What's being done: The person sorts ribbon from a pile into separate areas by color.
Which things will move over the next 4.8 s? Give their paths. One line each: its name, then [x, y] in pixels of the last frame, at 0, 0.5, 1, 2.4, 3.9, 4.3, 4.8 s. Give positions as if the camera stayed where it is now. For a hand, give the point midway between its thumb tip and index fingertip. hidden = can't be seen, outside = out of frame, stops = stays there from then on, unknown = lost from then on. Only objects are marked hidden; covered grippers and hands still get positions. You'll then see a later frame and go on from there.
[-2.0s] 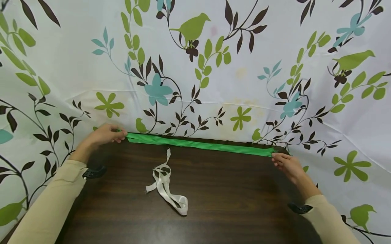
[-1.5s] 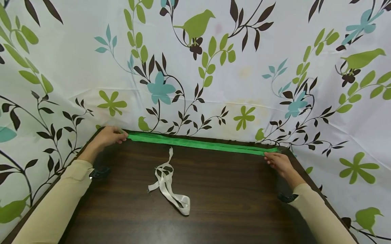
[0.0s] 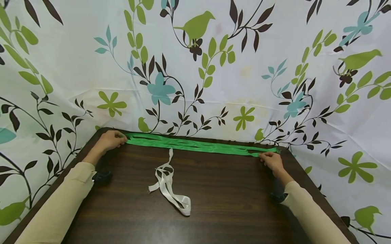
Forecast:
left hand: [121, 139] [114, 128] [126, 126] [168, 167] [152, 179] [159, 178] [160, 174]
right hand: [261, 156] [265, 156] [261, 154] [218, 161] [180, 178] [169, 181] [170, 175]

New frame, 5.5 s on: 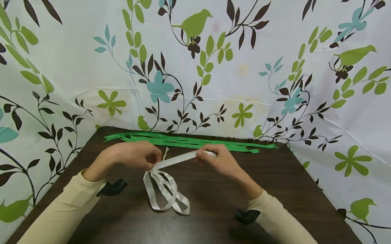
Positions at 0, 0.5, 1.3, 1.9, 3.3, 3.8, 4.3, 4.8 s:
white satin ribbon: [152, 192] [164, 163] [189, 149] [202, 146] [211, 144] [220, 143] stops
left hand: [149, 169] [150, 170] [149, 164] [150, 159] [152, 151] [150, 140] [150, 142] [148, 138]
right hand: [194, 157] [220, 139] [257, 130] [273, 132] [287, 135] [290, 142] [289, 147] [291, 148]

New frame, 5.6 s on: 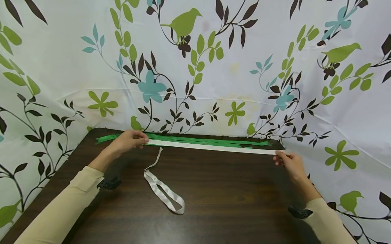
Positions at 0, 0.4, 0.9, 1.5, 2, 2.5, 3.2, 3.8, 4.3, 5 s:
white satin ribbon: [214, 148] [216, 154] [221, 158] [221, 160] [219, 161] [217, 164] [220, 162] stops
white satin ribbon: [180, 211] [180, 211] [180, 211] [180, 211] [180, 211] [180, 211] [177, 211] [171, 208] stops
left hand: [144, 141] [151, 150] [157, 159] [154, 158] [150, 153] [149, 159] [145, 157] [156, 152] [170, 173] [174, 179]
right hand: [276, 155] [275, 158] [278, 160] [278, 160] [290, 158] [286, 147] [271, 138] [233, 145] [192, 164] [194, 174]

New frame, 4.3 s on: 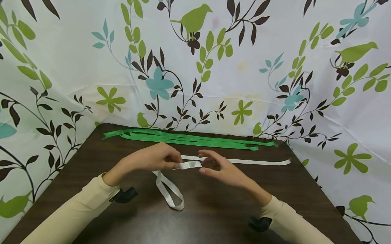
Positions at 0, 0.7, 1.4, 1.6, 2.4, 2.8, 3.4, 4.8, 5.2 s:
white satin ribbon: [173, 206] [173, 204] [168, 193] [169, 178] [186, 159] [201, 155] [217, 154] [224, 161] [223, 163]
left hand: [176, 170] [180, 176] [178, 174] [178, 173] [174, 167] [173, 166] [168, 164] [158, 158] [159, 159]
right hand: [198, 162] [200, 172] [219, 158] [227, 153] [256, 146] [271, 141] [288, 145] [293, 163] [288, 168]

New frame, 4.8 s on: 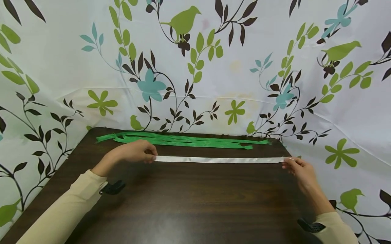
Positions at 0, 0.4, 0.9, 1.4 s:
right hand: [286, 160] [282, 165] [280, 167] [278, 166]

